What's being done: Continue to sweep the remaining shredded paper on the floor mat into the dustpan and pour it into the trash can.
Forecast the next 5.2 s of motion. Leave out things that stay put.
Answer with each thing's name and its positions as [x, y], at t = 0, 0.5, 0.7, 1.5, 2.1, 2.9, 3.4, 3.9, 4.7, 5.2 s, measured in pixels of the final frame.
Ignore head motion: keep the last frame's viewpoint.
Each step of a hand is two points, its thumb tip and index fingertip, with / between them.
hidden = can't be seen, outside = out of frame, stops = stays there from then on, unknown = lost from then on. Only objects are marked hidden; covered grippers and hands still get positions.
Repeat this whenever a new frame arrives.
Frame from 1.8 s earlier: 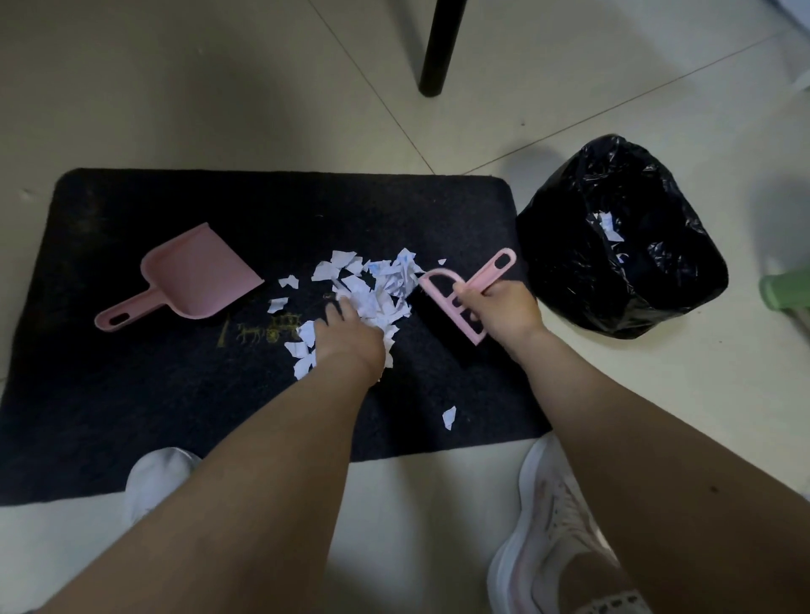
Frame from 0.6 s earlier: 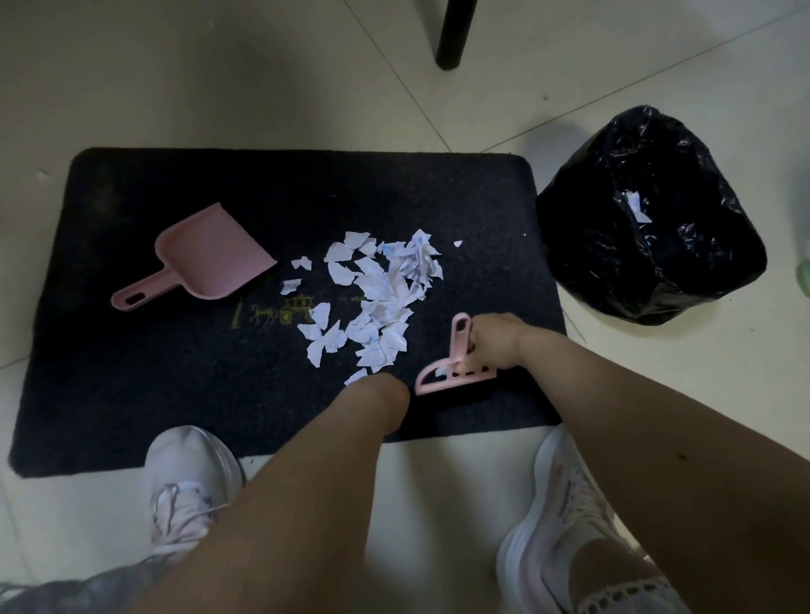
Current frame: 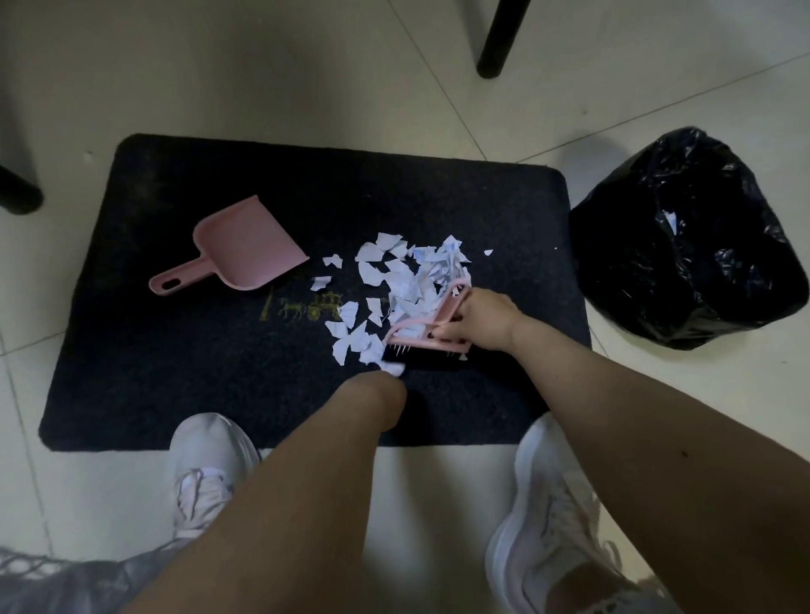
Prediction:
pink hand brush: [432, 329] [432, 293] [412, 316] [375, 296] [353, 274] [325, 271] [366, 285] [385, 324] [358, 245] [291, 224]
pile of shredded white paper: [405, 294] [395, 289] [396, 280] [392, 269] [411, 271] [406, 276] [413, 267] [401, 273] [370, 283] [370, 283]
left hand: [376, 409]/[381, 398] [346, 388]/[351, 372] [323, 400]/[323, 389] [313, 398]/[317, 386] [292, 351]/[298, 333] [290, 346]/[293, 325] [316, 362]/[325, 331] [320, 379]/[333, 346] [274, 291]/[277, 264] [192, 271]/[187, 253]
right hand: [431, 330]/[438, 328] [432, 291]/[444, 304] [411, 312]/[417, 320] [375, 294]/[377, 309] [351, 268]/[348, 293] [329, 271]/[326, 288] [372, 285]/[371, 307] [398, 326]/[395, 343] [370, 222]/[371, 267] [294, 206]/[301, 244]

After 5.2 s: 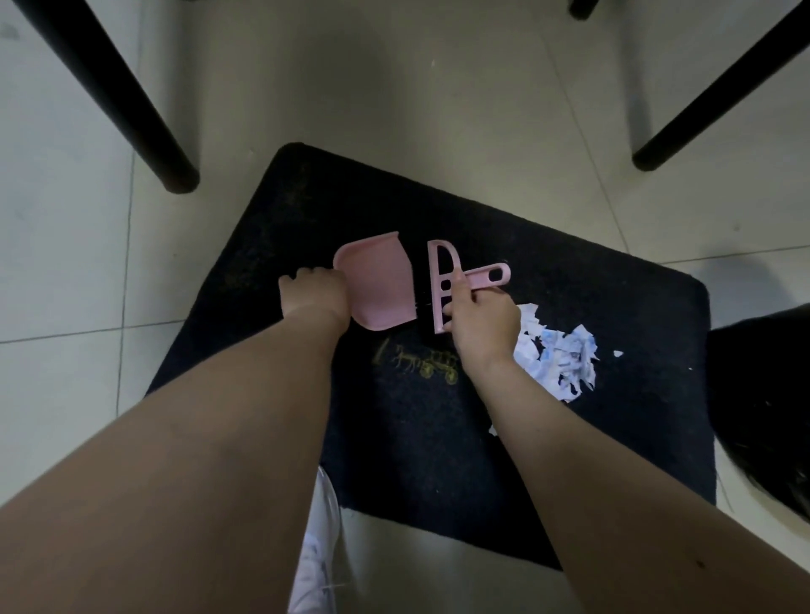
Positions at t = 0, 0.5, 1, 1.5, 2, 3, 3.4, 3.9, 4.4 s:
pink hand brush: [451, 284] [527, 288] [634, 348] [524, 333] [521, 320] outside outside outside outside
pink dustpan: [372, 281] [408, 319] [449, 357] [447, 357] [443, 356] [763, 304] outside outside outside
pile of shredded white paper: [552, 357] [552, 357] [552, 357] [508, 362] [487, 371] outside outside outside outside
left hand: [328, 298]/[323, 276] [353, 313]/[358, 303] [403, 348]/[406, 332] [408, 353]/[408, 336] [405, 356]/[403, 338] [736, 301]/[721, 286] outside outside outside
right hand: [464, 268]/[451, 304] [540, 278]/[519, 310] [638, 345]/[632, 363] [524, 339]/[518, 346] [536, 315]/[520, 337] outside outside outside outside

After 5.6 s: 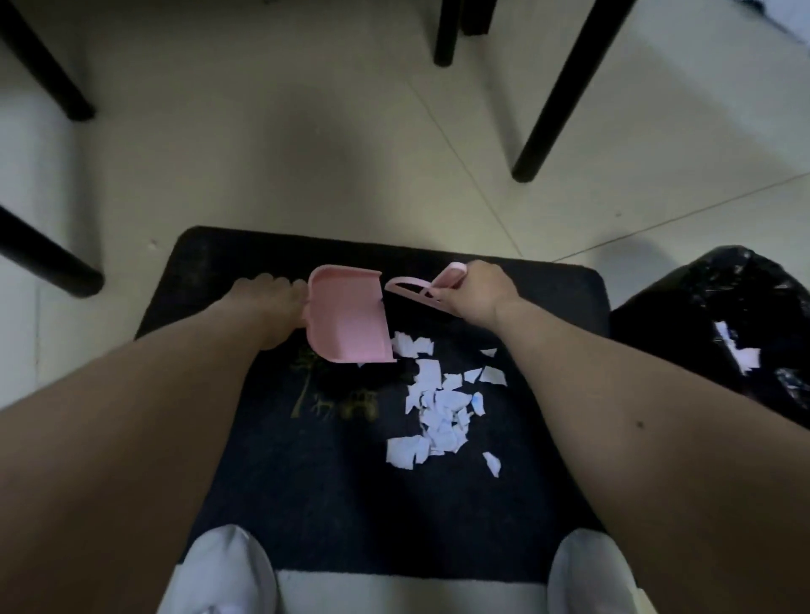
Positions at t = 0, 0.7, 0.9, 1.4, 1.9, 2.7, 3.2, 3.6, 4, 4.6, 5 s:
pink hand brush: [428, 289] [384, 340] [402, 336] [417, 363] [494, 379] [413, 356] [481, 302] [678, 237] outside outside outside
pink dustpan: [346, 315] [302, 366] [308, 375] [336, 403] [371, 409] [370, 402] [414, 346] [559, 296] [741, 307] [759, 327] [806, 316]
pile of shredded white paper: [440, 405] [429, 412] [425, 410] [415, 419] [435, 416] [368, 405] [411, 349] [540, 299] [699, 304] [723, 326] [761, 372]
left hand: [299, 314]/[293, 292] [259, 374]/[251, 358] [265, 379]/[258, 364] [295, 402]/[293, 383] [332, 410]/[328, 391] [328, 412]/[326, 389] [352, 369]/[360, 342] [501, 309]/[482, 287] [695, 311]/[662, 284] [720, 294]/[712, 285] [779, 281]/[775, 270]
right hand: [428, 292]/[436, 288] [394, 342]/[388, 348] [409, 331]/[407, 334] [418, 360]/[422, 364] [493, 380]/[493, 400] [416, 350]/[418, 371] [497, 276]/[496, 308] [713, 198]/[685, 225] outside outside outside

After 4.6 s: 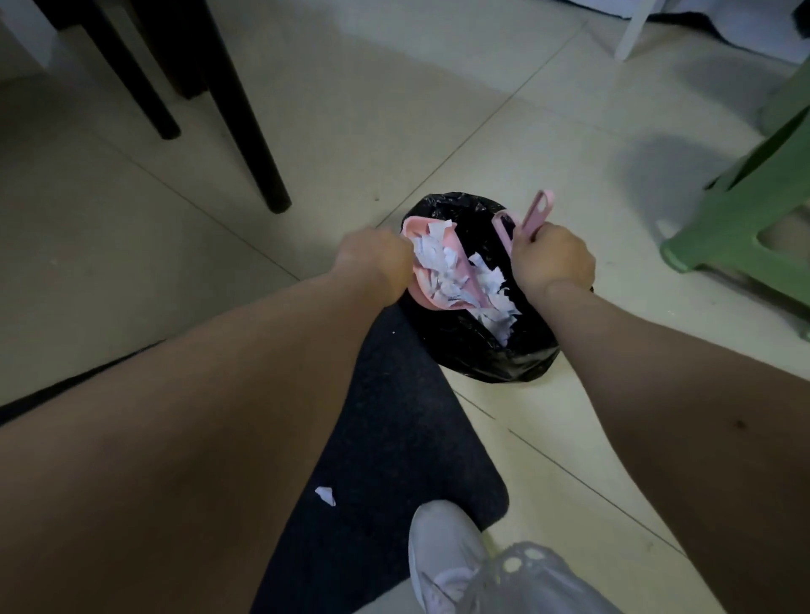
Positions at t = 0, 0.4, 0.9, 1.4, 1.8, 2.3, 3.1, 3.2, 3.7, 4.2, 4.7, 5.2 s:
pink hand brush: [519, 229] [524, 231] [522, 222] [393, 229] [231, 316] [298, 355] [291, 372] [269, 392] [259, 382] [232, 414] [249, 472] [227, 518]
pink dustpan: [438, 265] [449, 243] [429, 231] [296, 278] [156, 389] [169, 461] [180, 467] [184, 466] [197, 465] [192, 471] [155, 544] [157, 573]
pile of shredded white paper: [443, 267] [483, 291] [476, 288] stops
left hand: [389, 257]/[391, 248] [407, 228]/[413, 217] [376, 228]/[380, 212] [240, 288]/[232, 273] [88, 416]/[93, 393] [103, 498]/[114, 468] [105, 516]/[125, 475] [110, 514]/[129, 475] [129, 506]/[145, 470] [122, 517]/[140, 478] [77, 591]/[97, 551] outside/[97, 584]
right hand: [524, 217]/[526, 252] [531, 222]/[534, 248] [528, 207]/[533, 234] [403, 181]/[414, 220] [202, 283]/[241, 305] [290, 352]/[311, 348] [283, 368]/[306, 368] [262, 390]/[281, 387] [245, 378]/[274, 392] [238, 400]/[245, 433] [251, 467]/[265, 499] [218, 525]/[239, 537]

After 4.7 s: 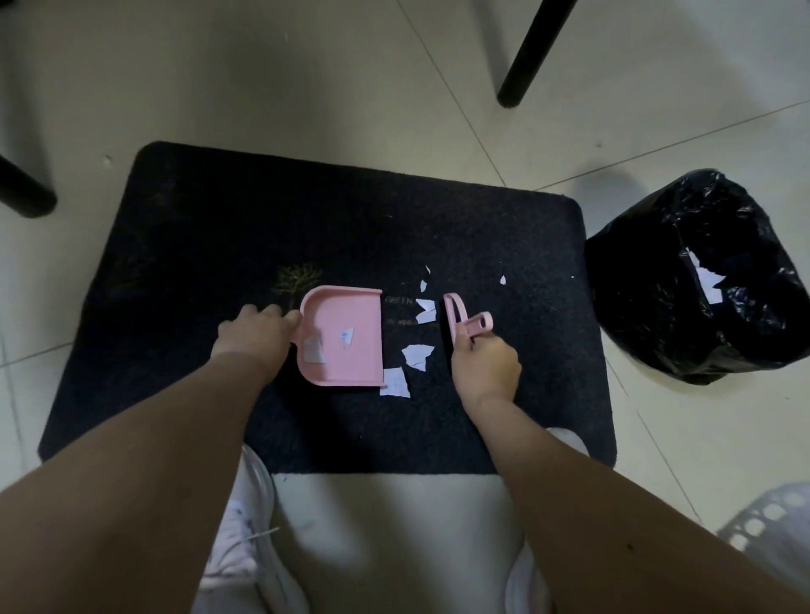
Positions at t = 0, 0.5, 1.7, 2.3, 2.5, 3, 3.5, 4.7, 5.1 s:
pink hand brush: [461, 324] [424, 350] [441, 277] [469, 255] [473, 241] [434, 251] [524, 238] [546, 309] [513, 356]
pink dustpan: [339, 337] [332, 360] [374, 317] [374, 314] [380, 300] [389, 288] [408, 282] [426, 314] [416, 363]
left hand: [279, 338]/[292, 316] [267, 368]/[282, 342] [315, 326]/[325, 305] [313, 322]/[324, 301] [320, 310]/[328, 292] [334, 304]/[341, 278] [350, 295]/[359, 272] [370, 320]/[378, 300] [360, 373]/[367, 352]
right hand: [468, 321]/[462, 352] [422, 351]/[420, 370] [443, 274]/[439, 298] [474, 252]/[469, 273] [476, 238]/[473, 260] [440, 247]/[438, 270] [530, 237]/[521, 259] [555, 308]/[541, 329] [522, 357]/[510, 374]

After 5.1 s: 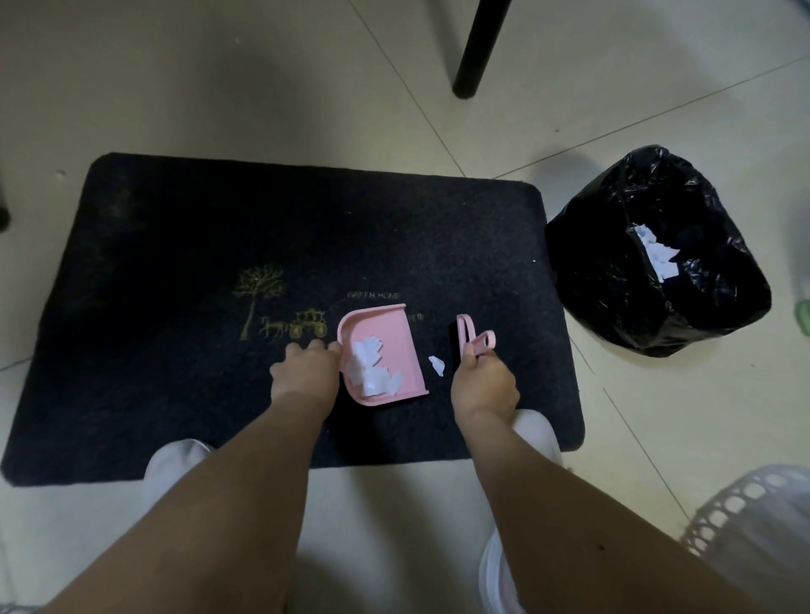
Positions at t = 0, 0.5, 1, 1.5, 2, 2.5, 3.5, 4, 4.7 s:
pink hand brush: [470, 341] [458, 317] [643, 175] outside [762, 243] [774, 242] [690, 165] [697, 155] [809, 147]
pink dustpan: [377, 354] [377, 356] [494, 247] [671, 194] [692, 207] [739, 199] [717, 156] [691, 151] [808, 142]
left hand: [321, 368]/[329, 347] [317, 371]/[328, 347] [428, 258]/[427, 237] [614, 184]/[603, 177] [648, 178]/[659, 166] [701, 172]/[710, 167] [702, 176]/[711, 205] [668, 194]/[682, 206] [763, 241]/[762, 210]
right hand: [477, 341]/[469, 359] [466, 311]/[457, 335] [672, 144]/[644, 189] outside/[809, 203] [789, 234]/[757, 254] [794, 237]/[764, 261] [686, 198]/[683, 183] [703, 189]/[691, 208] [757, 189]/[763, 206]

